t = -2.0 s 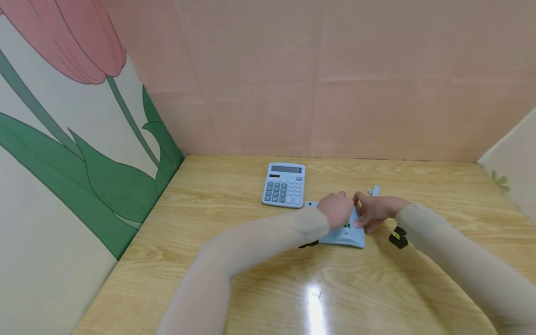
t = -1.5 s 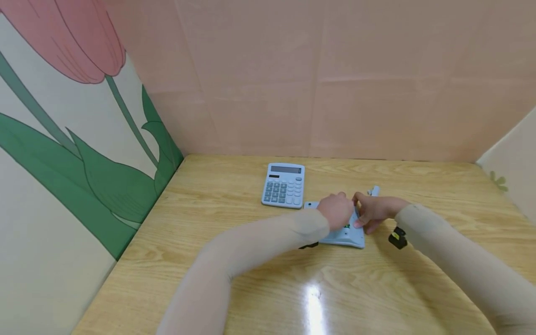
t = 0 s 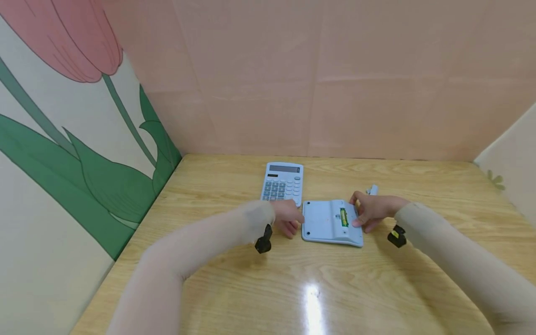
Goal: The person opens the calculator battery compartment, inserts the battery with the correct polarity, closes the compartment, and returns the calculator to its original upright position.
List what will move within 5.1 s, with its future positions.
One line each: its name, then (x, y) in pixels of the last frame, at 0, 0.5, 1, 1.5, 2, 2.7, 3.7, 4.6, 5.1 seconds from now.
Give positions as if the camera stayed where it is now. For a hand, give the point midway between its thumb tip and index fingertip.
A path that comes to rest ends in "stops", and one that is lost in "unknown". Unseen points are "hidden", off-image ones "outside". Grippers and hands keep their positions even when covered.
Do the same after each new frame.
light blue battery cover: (373, 190) (373, 190) (373, 190) (373, 190) (373, 190) (372, 191) (362, 190) (349, 211) (343, 215)
right hand: (359, 215) (359, 215) (359, 215) (361, 213) (383, 177) (381, 190) (367, 191) (350, 210) (350, 216)

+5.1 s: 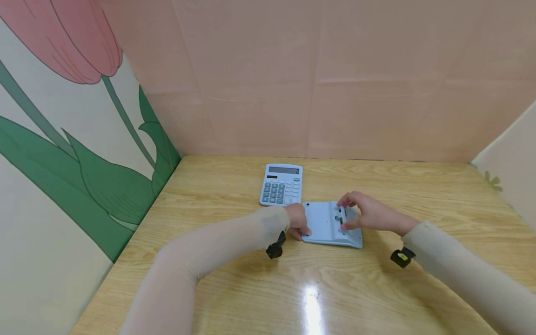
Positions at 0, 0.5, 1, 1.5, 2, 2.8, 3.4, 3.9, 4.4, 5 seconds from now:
right hand: (349, 217) (350, 219) (350, 221) (348, 220) (347, 220) (348, 211) (347, 214) (346, 210) (360, 206) (359, 211)

